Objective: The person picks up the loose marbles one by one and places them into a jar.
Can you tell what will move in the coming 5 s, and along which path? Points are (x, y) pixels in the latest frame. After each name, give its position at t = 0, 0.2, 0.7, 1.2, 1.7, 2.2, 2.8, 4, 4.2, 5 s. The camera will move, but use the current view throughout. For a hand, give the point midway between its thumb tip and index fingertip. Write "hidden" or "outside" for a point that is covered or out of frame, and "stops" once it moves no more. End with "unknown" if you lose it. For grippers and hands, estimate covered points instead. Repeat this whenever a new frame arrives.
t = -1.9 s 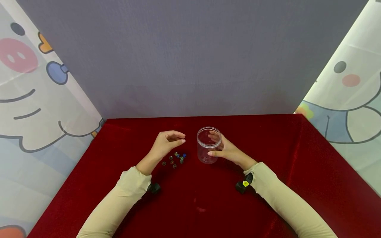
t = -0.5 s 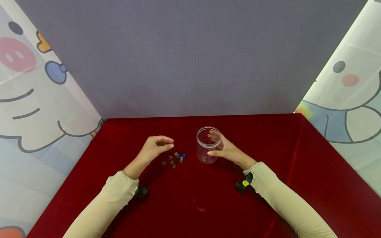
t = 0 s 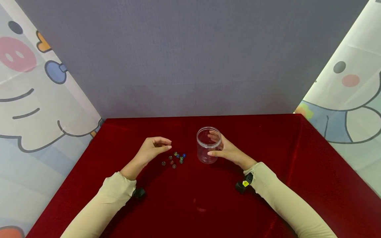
left hand: (168, 146) (167, 147) (166, 148) (164, 150) (161, 154) (160, 158) (160, 162) (162, 167) stops

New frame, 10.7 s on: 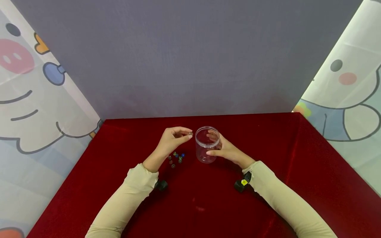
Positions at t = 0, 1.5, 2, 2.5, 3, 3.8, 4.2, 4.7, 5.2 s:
dark glass marble with blue core: (191, 134) (195, 131) (197, 131) (198, 132) (198, 132) hidden hidden (212, 159) (212, 159)

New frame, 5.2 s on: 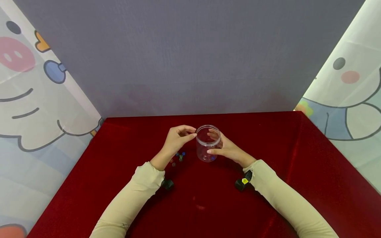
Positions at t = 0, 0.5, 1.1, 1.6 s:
left hand: (195, 133) (192, 134) (187, 134) (182, 136)

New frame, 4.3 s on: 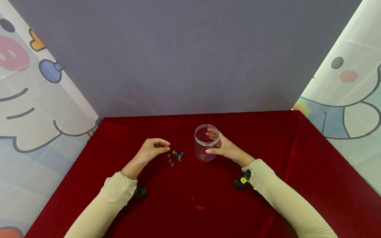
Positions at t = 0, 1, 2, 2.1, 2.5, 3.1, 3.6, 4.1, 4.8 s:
gray-green glass marble: (168, 156) (168, 156) (168, 156) (168, 156) (169, 156) (170, 156) (172, 155) (173, 153) (175, 150)
left hand: (167, 148) (166, 153) (166, 157) (167, 157) (167, 159) (168, 159) (169, 158) (170, 157) (173, 154)

